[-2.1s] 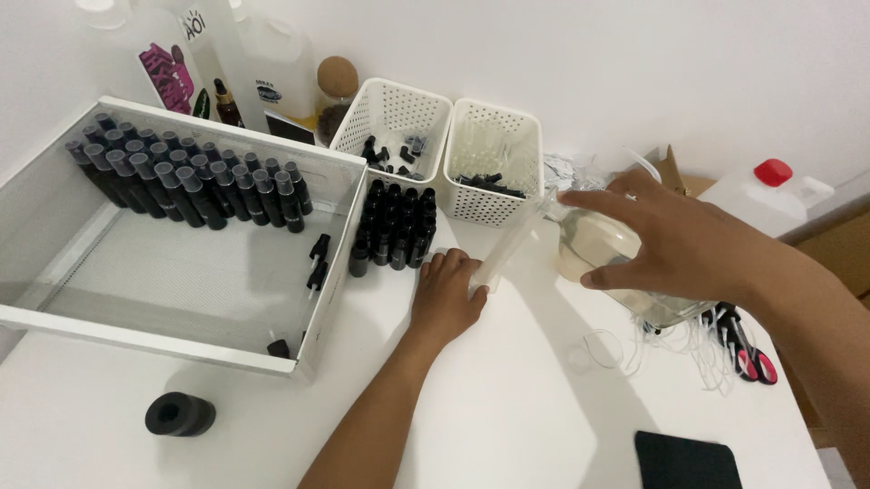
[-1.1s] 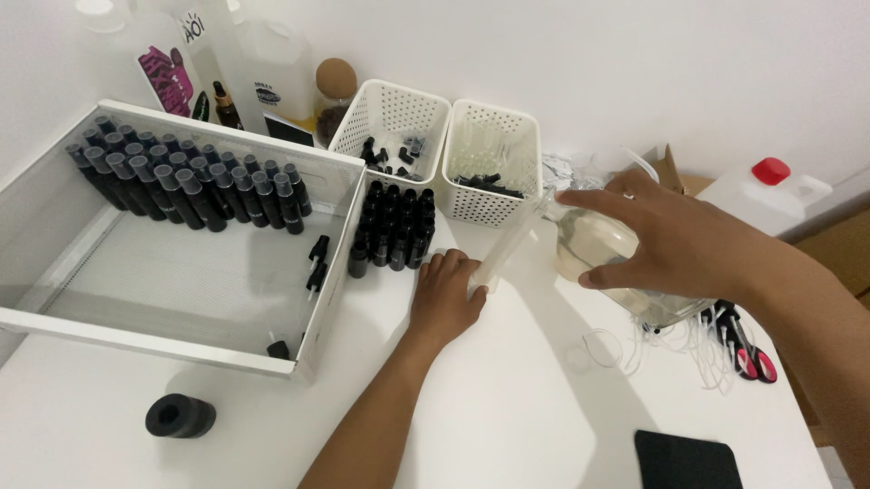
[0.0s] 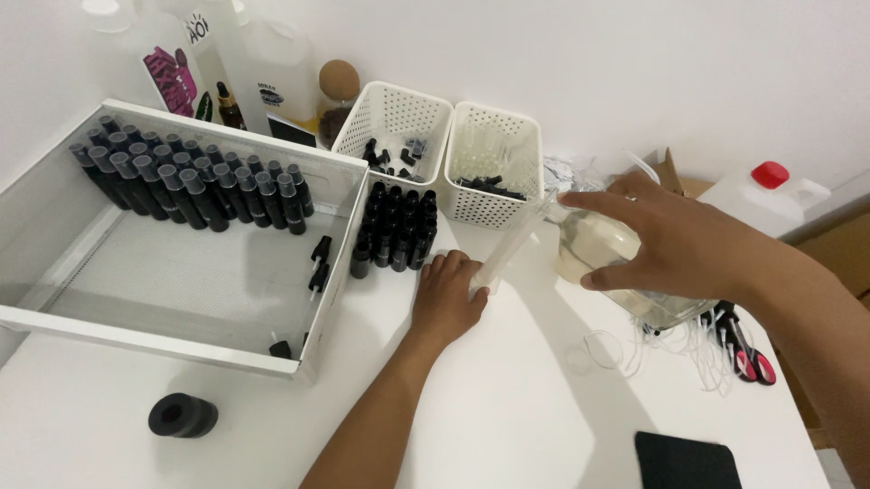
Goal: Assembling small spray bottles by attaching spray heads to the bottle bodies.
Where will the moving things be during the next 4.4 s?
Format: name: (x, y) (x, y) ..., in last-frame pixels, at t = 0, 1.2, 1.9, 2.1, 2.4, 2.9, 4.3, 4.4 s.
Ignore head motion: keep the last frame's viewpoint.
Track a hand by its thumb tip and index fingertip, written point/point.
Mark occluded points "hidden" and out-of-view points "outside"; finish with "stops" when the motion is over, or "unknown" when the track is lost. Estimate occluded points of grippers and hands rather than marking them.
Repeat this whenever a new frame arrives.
clear glass bottle of yellowish liquid: (604, 251) (603, 251) (571, 259) (558, 256) (545, 250) stops
plastic squeeze wash bottle: hidden hidden (625, 221) (625, 221) (625, 221) (625, 221) (656, 283) (647, 287)
right hand: (589, 283)/(561, 199) (587, 285)/(562, 198) (550, 283)/(579, 211) (539, 277)/(577, 212) (531, 269)/(575, 213) (580, 245)/(595, 221) (646, 309)/(679, 251) (635, 316)/(666, 254)

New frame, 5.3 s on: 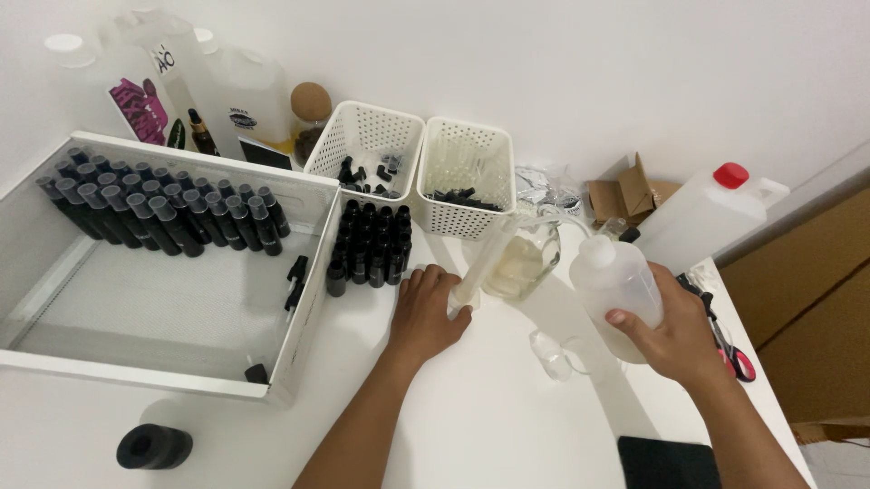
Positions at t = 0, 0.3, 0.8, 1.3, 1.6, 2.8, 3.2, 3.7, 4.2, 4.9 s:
plastic squeeze wash bottle: (617, 293) (622, 291) (640, 286) (633, 289) (624, 288) (621, 291) (620, 291) (618, 291) (614, 289) (594, 247)
left hand: (467, 309)/(458, 283) (467, 309)/(457, 283) (467, 310)/(458, 283) (467, 310)/(458, 283) (467, 310)/(458, 283) (467, 310)/(457, 285) (467, 311)/(457, 285) (468, 310)/(457, 284) (468, 310)/(457, 284) (448, 284)/(457, 268)
right hand: (614, 312)/(634, 267) (621, 309)/(641, 264) (640, 304)/(660, 262) (632, 308)/(650, 261) (622, 308)/(639, 261) (619, 310)/(634, 262) (617, 308)/(633, 262) (617, 308)/(631, 261) (612, 309)/(628, 261) (570, 265)/(607, 242)

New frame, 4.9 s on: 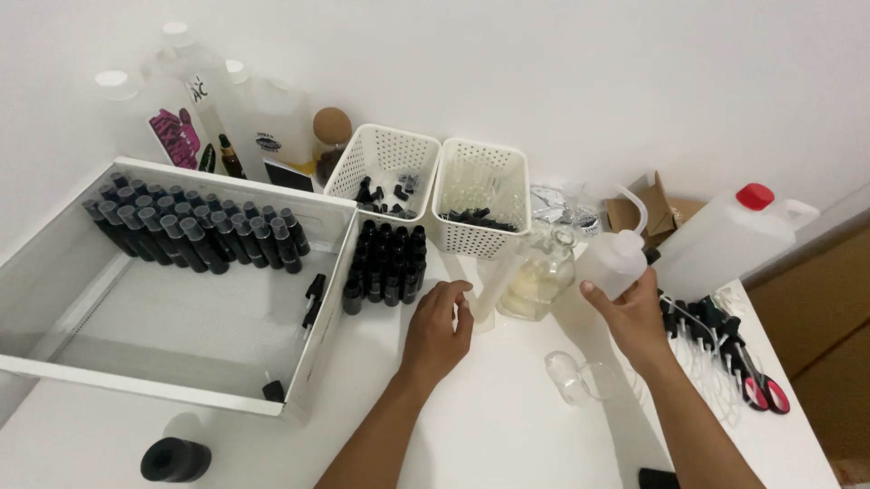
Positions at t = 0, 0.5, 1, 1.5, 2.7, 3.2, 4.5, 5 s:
clear graduated cylinder: (496, 281) (496, 281) (496, 281) (496, 281) (558, 282) (547, 287) (537, 289) (537, 288)
small glass beaker: (575, 378) (575, 378) (551, 352) (466, 300) (476, 301) stops
left hand: (462, 305)/(471, 288) (459, 296)/(458, 285) (513, 351)/(492, 305) (482, 318)/(455, 275) (493, 320)/(469, 283) (498, 321)/(473, 285) stops
right hand: (586, 287)/(624, 263) (631, 353)/(648, 301) (557, 373)/(570, 332) (521, 287)/(529, 259) (575, 292)/(546, 267) (549, 294)/(541, 285) (541, 295)/(537, 287) (537, 294)/(535, 286)

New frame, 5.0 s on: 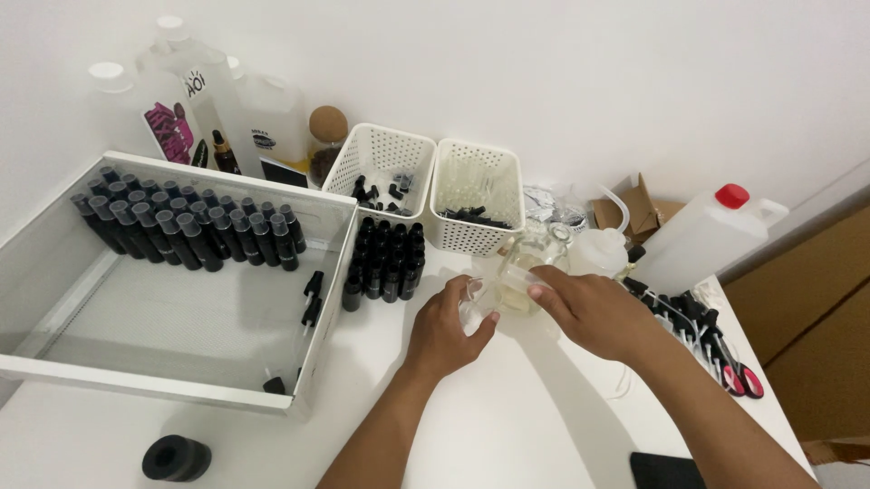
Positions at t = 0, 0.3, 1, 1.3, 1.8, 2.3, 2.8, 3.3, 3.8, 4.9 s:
clear graduated cylinder: (533, 283) (531, 280) (530, 279) (529, 277) (530, 278) (526, 280) (526, 280) (525, 281) (527, 273) (506, 260)
small glass beaker: (476, 302) (475, 300) (475, 301) (475, 301) (476, 302) (476, 301) (475, 302) (475, 301) (476, 301) (454, 294)
left hand: (496, 316)/(472, 280) (496, 316)/(472, 281) (497, 316)/(473, 281) (498, 316)/(474, 280) (497, 317)/(474, 281) (496, 316)/(472, 280) (497, 317)/(474, 279) (495, 317)/(472, 281) (493, 318)/(474, 281) (473, 308)/(447, 270)
right hand: (535, 288)/(531, 281) (535, 282)/(531, 277) (536, 280)/(531, 278) (538, 280)/(533, 277) (538, 282)/(533, 277) (532, 284)/(532, 281) (531, 286)/(532, 284) (530, 285)/(533, 283) (535, 278)/(538, 272) (499, 257)/(514, 241)

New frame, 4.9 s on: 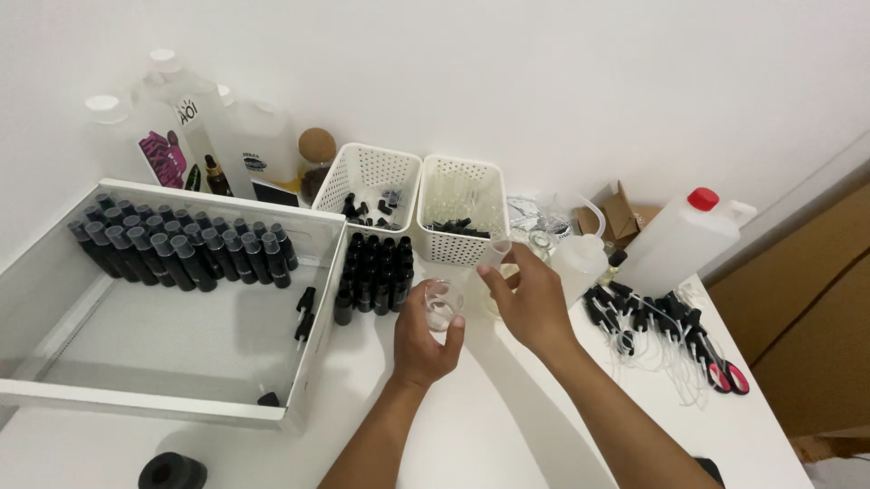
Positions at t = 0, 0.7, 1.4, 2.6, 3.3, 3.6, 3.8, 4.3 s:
small glass beaker: (442, 304) (450, 301) (528, 321) (521, 338) (534, 335) (534, 332) (531, 333) (572, 266)
small black spray bottle body: hidden hidden hidden (404, 293) (433, 233) (423, 229) (414, 230) (445, 228)
left hand: (461, 317)/(434, 281) (468, 314)/(439, 279) (419, 293)/(414, 268) (416, 296)/(400, 280) (434, 222)/(442, 206) (423, 221)/(422, 210) (415, 220)/(414, 210) (444, 238)/(446, 218)
right hand: (483, 267)/(497, 251) (485, 280)/(500, 270) (512, 336)/(529, 305) (510, 359)/(518, 319) (522, 354)/(528, 317) (525, 351)/(529, 313) (524, 351)/(526, 312) (567, 286)/(585, 239)

